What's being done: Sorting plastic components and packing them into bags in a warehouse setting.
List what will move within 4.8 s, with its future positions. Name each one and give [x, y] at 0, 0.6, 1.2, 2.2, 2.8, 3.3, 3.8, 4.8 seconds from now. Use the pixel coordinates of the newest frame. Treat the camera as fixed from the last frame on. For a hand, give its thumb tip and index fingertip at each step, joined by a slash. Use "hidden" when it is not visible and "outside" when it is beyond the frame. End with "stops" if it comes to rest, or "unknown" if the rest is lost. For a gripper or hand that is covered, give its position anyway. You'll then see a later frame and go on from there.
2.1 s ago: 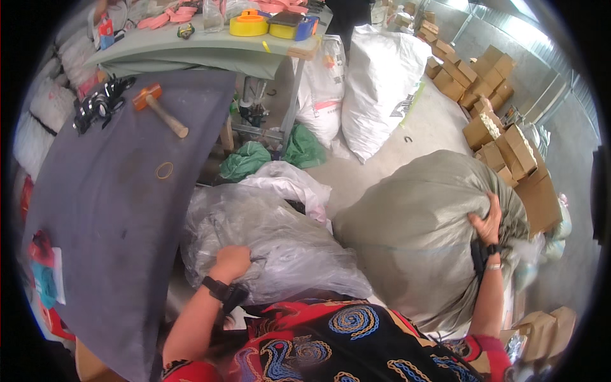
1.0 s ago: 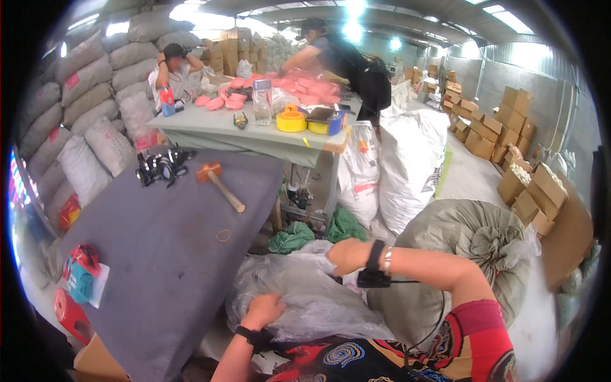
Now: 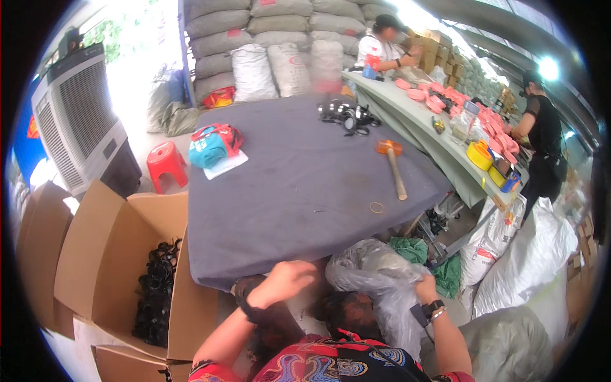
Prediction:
sack with clear plastic liner: [387, 286] [408, 289] [416, 278] stops
stack of small white plastic bags: [226, 164] [226, 164] [226, 164] [226, 164] [224, 167] [219, 162] [226, 171] [303, 231]
left hand: [309, 279]/[312, 267] [232, 258]/[234, 254] [207, 253]/[209, 250] [203, 171]/[199, 176] [203, 162]/[199, 162] [205, 164]/[201, 169] [199, 180]/[199, 179] [275, 251]/[267, 238]
right hand: [415, 282]/[412, 278] [454, 263]/[455, 257] [389, 224]/[390, 220] [348, 213]/[352, 217] [342, 209]/[347, 214] [352, 209]/[355, 214] [347, 210]/[352, 216] [320, 230]/[317, 215]

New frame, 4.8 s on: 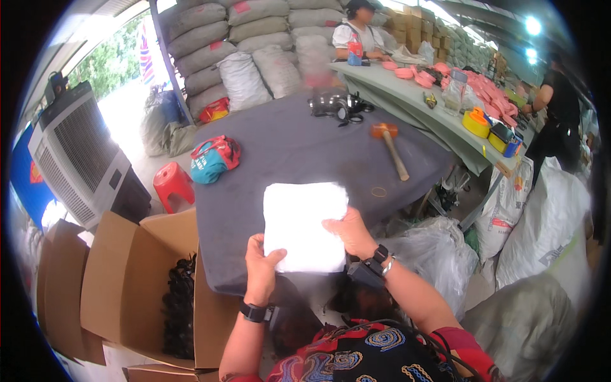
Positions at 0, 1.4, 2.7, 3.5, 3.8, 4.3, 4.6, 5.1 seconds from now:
stack of small white plastic bags: [305, 227] [301, 237] [295, 231] [306, 231] [307, 227] [290, 223] [295, 221] [292, 233]
left hand: [283, 251]/[274, 239] [291, 243]/[292, 237] [303, 233]/[304, 229] [299, 234]/[299, 229] [302, 233]/[302, 229] [298, 226]/[300, 228] [296, 224]/[303, 223] [288, 227]/[289, 221]
right hand: [324, 223]/[319, 210] [318, 240]/[312, 215] [308, 238]/[306, 214] [316, 222]/[313, 215] [314, 221]/[317, 214] [304, 227]/[307, 222] [306, 237]/[306, 226] [352, 197]/[352, 199]

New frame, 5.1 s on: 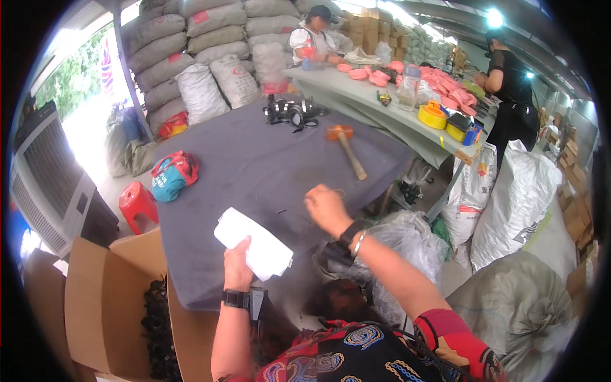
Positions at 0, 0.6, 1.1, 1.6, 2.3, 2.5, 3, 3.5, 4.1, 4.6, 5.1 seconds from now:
stack of small white plastic bags: [253, 244] [264, 255] [284, 263] [294, 279] [275, 285] [278, 262] [258, 276] [262, 262] [261, 246] [331, 171] [404, 189]
yellow rubber band: [338, 194] hidden hidden hidden [311, 259] [301, 248] hidden hidden hidden hidden hidden
left hand: [249, 239]/[250, 232] [265, 254]/[263, 239] [289, 262]/[292, 246] [304, 283]/[304, 275] [284, 271]/[288, 266] [284, 251]/[284, 246] [274, 267]/[277, 262] [262, 255]/[266, 250] [250, 265]/[255, 262] [226, 269]/[227, 267] [218, 269]/[220, 267]
right hand: [310, 202]/[310, 204] [316, 206]/[316, 204] [300, 253]/[289, 249] [318, 238]/[315, 243] [328, 266]/[318, 266] [331, 272]/[321, 270] [270, 295]/[257, 289] [277, 262]/[272, 259] [276, 245]/[271, 245] [340, 174]/[338, 172] [409, 191]/[410, 193]

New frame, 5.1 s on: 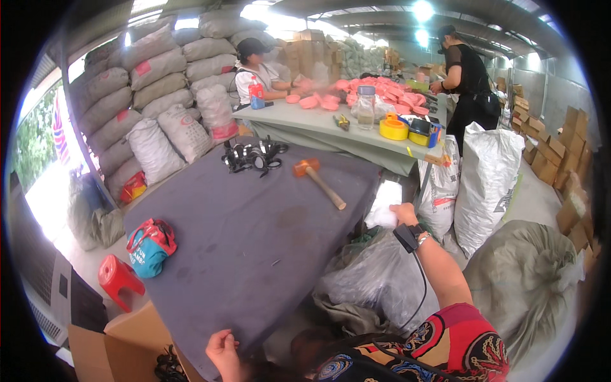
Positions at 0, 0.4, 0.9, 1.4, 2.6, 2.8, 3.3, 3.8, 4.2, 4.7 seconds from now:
stack of small white plastic bags: [385, 204] [363, 177] [357, 178] stops
left hand: [230, 334]/[231, 332] [216, 337]/[220, 335] [197, 294]/[200, 295] [230, 287]/[228, 284] [221, 301]/[216, 288] [219, 297]/[214, 288] [222, 289]/[215, 286] [314, 259]/[310, 226] [315, 260]/[314, 228] [319, 260]/[315, 230]
right hand: [389, 205]/[390, 206] [368, 179]/[370, 180] [339, 188]/[348, 183] [333, 202]/[338, 197] [321, 208]/[326, 203] [322, 206]/[323, 202] [322, 205]/[322, 202] [320, 200]/[326, 201] [376, 236]/[381, 233] [381, 279]/[386, 276]

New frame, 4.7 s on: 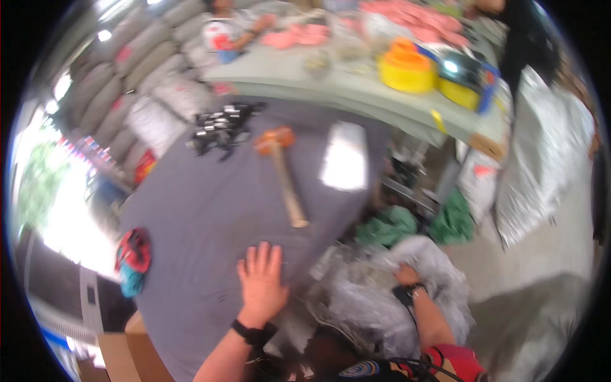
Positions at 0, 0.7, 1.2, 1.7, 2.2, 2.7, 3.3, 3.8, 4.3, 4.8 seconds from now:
small green woven bag: [452, 220] [452, 220] [454, 220] [462, 231] [270, 323] [185, 354] [173, 340] [146, 367] [161, 374] [171, 378]
left hand: [282, 286]/[272, 249] [268, 289]/[268, 249] [268, 290]/[267, 252] [270, 287]/[270, 250] [287, 318]/[269, 286] [171, 318]/[171, 308] [161, 326]/[160, 323] [134, 331]/[128, 326] [152, 346]/[140, 337] outside/[212, 373]
right hand: [390, 271]/[399, 265] [433, 239]/[434, 236] [434, 227]/[439, 220] [481, 207]/[481, 208] [288, 264]/[283, 243] [192, 337]/[183, 296] [187, 260]/[184, 246] [176, 379]/[138, 336] [211, 342]/[209, 337] [182, 338]/[170, 323]

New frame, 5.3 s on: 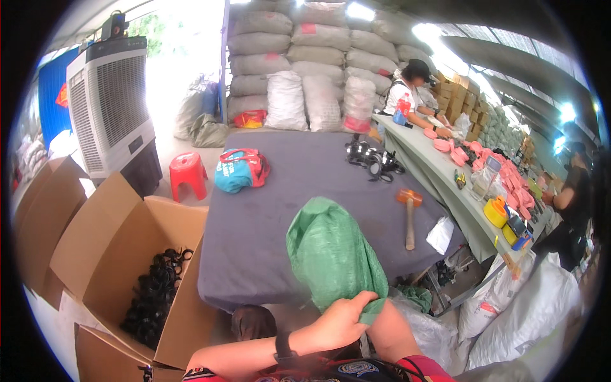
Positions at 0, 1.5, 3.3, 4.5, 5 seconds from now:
orange mallet with wooden handle: [410, 218] [410, 218] [394, 146] [378, 169] [348, 131]
small green woven bag: [334, 256] [319, 264] [316, 236] [318, 233] [320, 231]
pile of black plastic goggle parts: [373, 159] [373, 159] [373, 159] [370, 172] [361, 177]
left hand: [364, 317]/[373, 294] [314, 294]/[293, 252] [301, 206]/[301, 206] [303, 210]/[303, 208] [305, 211]/[304, 208]
right hand: [290, 254]/[288, 238] [268, 283]/[265, 268] [399, 164]/[401, 162] [398, 171]/[395, 170] [354, 134]/[356, 132]

